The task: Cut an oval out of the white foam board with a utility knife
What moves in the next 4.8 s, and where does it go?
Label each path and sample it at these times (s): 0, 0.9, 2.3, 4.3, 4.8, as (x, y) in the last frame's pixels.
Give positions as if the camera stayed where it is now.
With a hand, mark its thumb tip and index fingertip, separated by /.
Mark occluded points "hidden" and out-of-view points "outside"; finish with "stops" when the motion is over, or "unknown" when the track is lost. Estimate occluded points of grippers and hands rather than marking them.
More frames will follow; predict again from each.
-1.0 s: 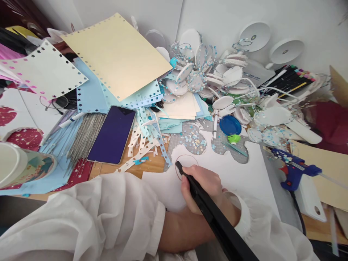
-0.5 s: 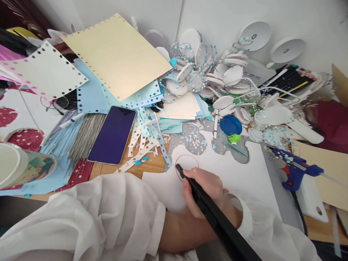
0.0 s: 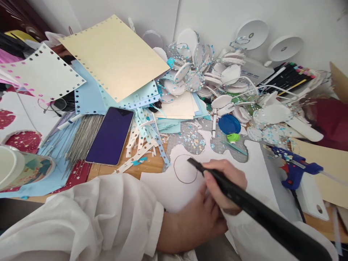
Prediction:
black utility knife: (253, 207) (259, 180) (269, 200) (247, 212) (253, 209)
right hand: (205, 173)/(201, 167) (216, 163)/(210, 159) (217, 170)/(215, 168) (213, 178)/(222, 186) (215, 180)/(223, 183)

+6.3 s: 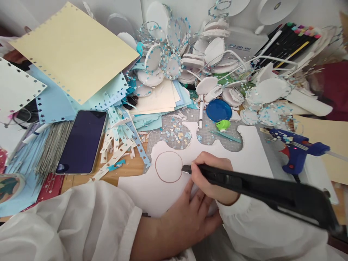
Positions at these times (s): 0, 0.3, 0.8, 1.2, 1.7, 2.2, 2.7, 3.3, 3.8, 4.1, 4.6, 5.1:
black utility knife: (261, 189) (232, 144) (235, 138) (233, 147) (242, 142) (228, 166) (231, 168) (233, 173) (228, 160) (227, 161) (228, 162) (230, 162)
right hand: (192, 166)/(197, 174) (188, 154)/(198, 162) (194, 149)/(201, 157) (190, 157)/(199, 164) (197, 148)/(201, 158) (197, 180)/(187, 179) (195, 181)/(190, 178) (195, 187)/(189, 183) (196, 177)/(195, 173) (196, 178)/(194, 175) (193, 179)/(191, 174) (190, 182)/(197, 175)

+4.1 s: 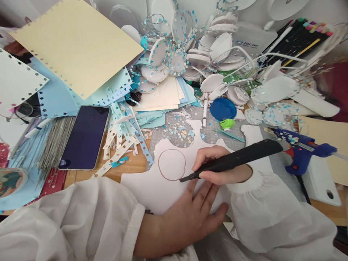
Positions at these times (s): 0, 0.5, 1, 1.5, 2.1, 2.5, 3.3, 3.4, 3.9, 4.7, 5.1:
black utility knife: (233, 160) (234, 161) (236, 161) (234, 155) (232, 150) (233, 152) (219, 136) (219, 137) (247, 135) (266, 141) (276, 152)
white foam board: (189, 170) (189, 170) (189, 170) (189, 170) (189, 170) (189, 170) (189, 170) (189, 170) (189, 170) (189, 170) (211, 194)
left hand: (215, 219)/(227, 204) (214, 219)/(227, 206) (214, 217)/(227, 203) (214, 219)/(227, 204) (217, 219)/(227, 204) (214, 218)/(226, 204) (216, 219)/(226, 204) (216, 218)/(226, 203) (213, 223)/(228, 205) (160, 168)/(158, 147) (165, 149)/(156, 146)
right hand: (200, 176)/(198, 173) (197, 177)/(195, 172) (194, 180)/(201, 173) (195, 176)/(204, 170) (196, 172)/(204, 165) (194, 176)/(200, 165) (191, 164)/(195, 155) (190, 164)/(195, 155) (206, 138)/(213, 142) (236, 127)/(228, 125) (236, 132)/(238, 127)

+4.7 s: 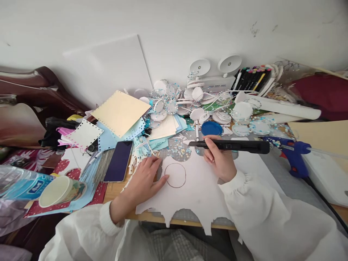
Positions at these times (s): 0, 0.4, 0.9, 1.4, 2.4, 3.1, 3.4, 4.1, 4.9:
black utility knife: (229, 145) (235, 150) (229, 149) (211, 158) (206, 163) (211, 167) (212, 167) (211, 166) (222, 154)
left hand: (167, 175)/(164, 161) (167, 160)/(162, 160) (172, 167)/(173, 165) (172, 166)/(170, 167) (172, 162)/(169, 167) (172, 162)/(168, 167) (172, 162)/(168, 167) (172, 162)/(168, 167) (169, 161)/(171, 165)
right hand: (207, 139)/(205, 139) (206, 142)/(209, 139) (199, 141)/(202, 141) (185, 149)/(187, 150) (180, 157)/(181, 154) (183, 161)/(182, 158) (183, 161)/(182, 159) (184, 161)/(182, 159) (194, 150)/(192, 149)

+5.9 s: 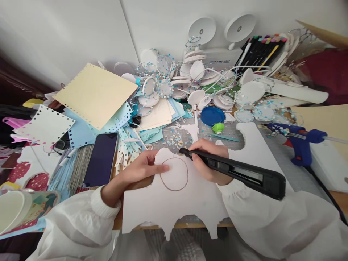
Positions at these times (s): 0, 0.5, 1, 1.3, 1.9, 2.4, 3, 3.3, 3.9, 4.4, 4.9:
black utility knife: (234, 170) (239, 170) (246, 167) (250, 165) (258, 142) (258, 143) (248, 147) (232, 155) stops
left hand: (170, 167)/(171, 165) (170, 167)/(170, 166) (170, 168)/(170, 168) (170, 169)/(169, 169) (170, 172)/(174, 164) (171, 178)/(176, 170) (172, 172)/(170, 172) (172, 168)/(160, 174) (173, 170)/(161, 177) (172, 170)/(166, 175) (173, 170)/(167, 175)
right hand: (193, 156)/(192, 154) (196, 158)/(193, 157) (198, 160)/(196, 159) (200, 160)/(198, 162) (218, 135)/(213, 143) (217, 139)/(213, 144) (206, 146)/(202, 145) (198, 155)/(191, 144) (200, 161)/(192, 158) stops

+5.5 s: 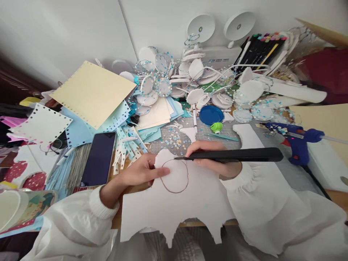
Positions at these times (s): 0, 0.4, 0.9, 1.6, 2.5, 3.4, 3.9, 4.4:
black utility knife: (229, 155) (229, 160) (232, 153) (242, 159) (242, 142) (241, 150) (231, 171) (230, 154)
white foam board: (198, 190) (197, 190) (198, 189) (199, 189) (216, 199) stops
left hand: (170, 171)/(160, 178) (171, 171)/(161, 177) (170, 170)/(161, 177) (170, 170)/(165, 176) (178, 143)/(170, 168) (195, 120)/(195, 133) (181, 113)/(190, 121) unknown
right hand: (195, 160)/(189, 159) (194, 163)/(187, 162) (197, 159)/(191, 159) (203, 160)/(196, 157) (216, 140)/(213, 137) (217, 130)/(213, 122) (193, 163)/(205, 135) (204, 138)/(212, 124)

